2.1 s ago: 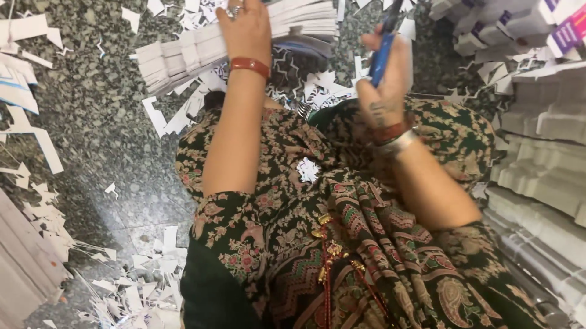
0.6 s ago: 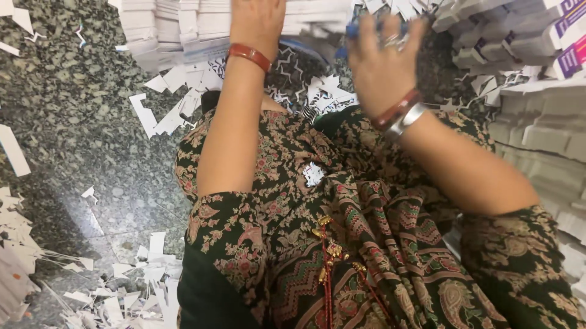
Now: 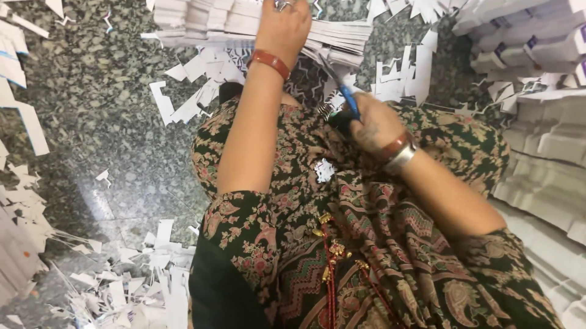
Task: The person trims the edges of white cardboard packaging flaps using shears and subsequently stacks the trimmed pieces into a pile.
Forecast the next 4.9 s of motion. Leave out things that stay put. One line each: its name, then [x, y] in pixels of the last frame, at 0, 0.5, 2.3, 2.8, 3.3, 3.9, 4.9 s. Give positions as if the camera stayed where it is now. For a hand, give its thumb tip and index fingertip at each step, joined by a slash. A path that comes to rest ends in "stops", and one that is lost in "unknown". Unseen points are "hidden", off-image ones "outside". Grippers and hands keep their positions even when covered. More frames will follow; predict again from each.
blue-handled cutting pliers: [342, 88] [327, 169] [387, 32] [388, 28] [373, 42] [340, 133] [360, 46]
stack of long white cardboard blanks: [261, 26] [269, 27] hidden [267, 18] [272, 19] [277, 20] [257, 14]
right hand: [353, 119]/[350, 111] [360, 171]/[342, 160] [398, 62]/[394, 43] [407, 62]/[397, 40] [388, 65]/[384, 57] [360, 158]/[350, 146] [368, 74]/[361, 73]

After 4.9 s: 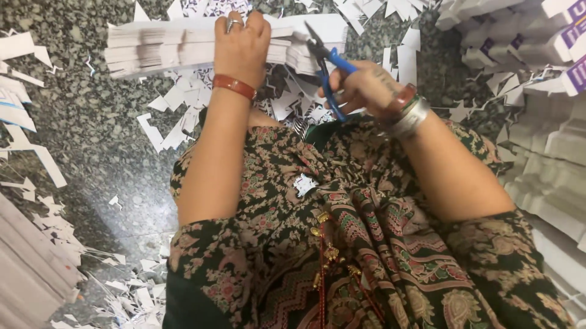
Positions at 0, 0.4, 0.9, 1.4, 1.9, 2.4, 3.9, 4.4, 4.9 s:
blue-handled cutting pliers: [329, 66] [381, 50] [364, 50] [360, 58] stops
stack of long white cardboard blanks: [224, 46] [233, 43] [198, 2] [239, 30] [352, 39] [341, 80] hidden hidden hidden
left hand: [254, 52]/[260, 26] [263, 36]/[264, 13] [222, 57]/[187, 43] [231, 65]/[200, 46] [294, 77]/[276, 37] [304, 79]/[282, 34] unknown
right hand: [342, 92]/[334, 92] [381, 96]/[371, 73] [353, 60]/[367, 47] [332, 91]/[358, 19] [376, 37]/[373, 21] [380, 118]/outside unknown

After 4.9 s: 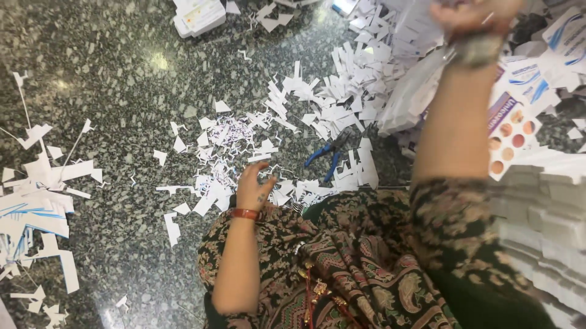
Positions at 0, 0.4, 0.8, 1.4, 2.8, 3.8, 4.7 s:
stack of small white and green carton blanks: [199, 16] [199, 16] [199, 16] [199, 16] hidden [259, 106] [245, 111]
left hand: [274, 178]/[266, 166] [288, 192]/[280, 177] [311, 225]/[305, 208] [312, 225]/[307, 210] [203, 52]/[188, 39] [269, 134]/[248, 123] [267, 117]/[251, 113]
right hand: outside [318, 136]/[318, 130] [303, 155]/[303, 144] [305, 154]/[306, 141] [282, 159]/[289, 115] [296, 126]/[314, 115] [292, 134]/[299, 108]

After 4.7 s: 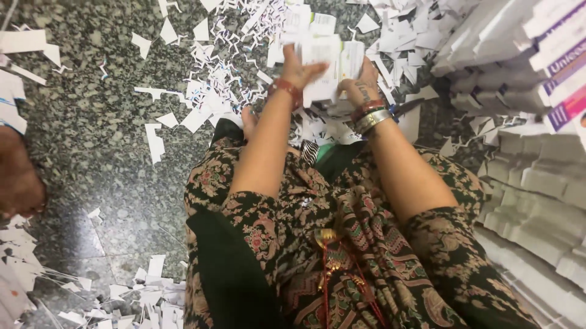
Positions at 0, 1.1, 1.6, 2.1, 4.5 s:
stack of small white and green carton blanks: [320, 57] [332, 62] [354, 58] [347, 49] outside
left hand: [327, 61]/[303, 47] [321, 68]/[289, 48] [338, 66]/[320, 48] [333, 67]/[310, 17] [298, 59]/[271, 47]
right hand: [342, 89]/[359, 57] [347, 76]/[359, 55] [359, 77]/[371, 47] [386, 35]/[376, 26] outside

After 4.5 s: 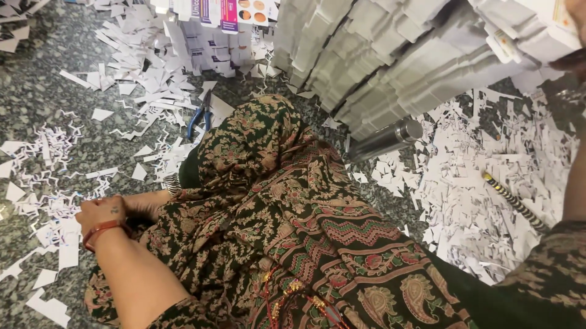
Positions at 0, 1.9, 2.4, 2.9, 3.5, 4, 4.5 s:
pile of white paper scraps: [142, 64] [142, 64] [142, 64] [142, 64] [142, 64] [142, 64] [136, 82]
left hand: [116, 196]/[94, 208] [142, 198]/[125, 201] [165, 195]/[141, 197] [61, 232]/[91, 215] [159, 207]/[136, 201] [150, 209]/[133, 204] [138, 210]/[119, 201]
right hand: [432, 50]/[422, 49] [302, 130]/[307, 77] [174, 190]/[157, 180] [169, 195]/[151, 185] [185, 158]/[173, 145] [162, 157]/[153, 147] [133, 73]/[133, 30]

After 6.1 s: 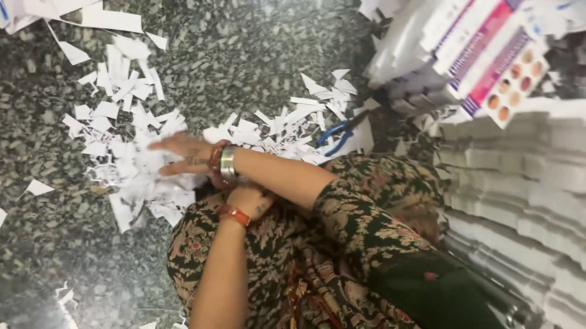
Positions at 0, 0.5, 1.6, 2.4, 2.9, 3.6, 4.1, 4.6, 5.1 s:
pile of white paper scraps: [142, 160] [137, 164] [89, 265] outside stops
left hand: [273, 193]/[267, 178] [283, 184]/[271, 175] [140, 245]/[103, 221] [119, 245]/[81, 242] unknown
right hand: [164, 170]/[153, 141] [271, 130]/[283, 89] [232, 161]/[222, 117] [201, 176]/[194, 135] [223, 174]/[226, 125] [258, 178]/[256, 156] [264, 154]/[264, 137] [264, 166]/[264, 150] [269, 171]/[267, 156]

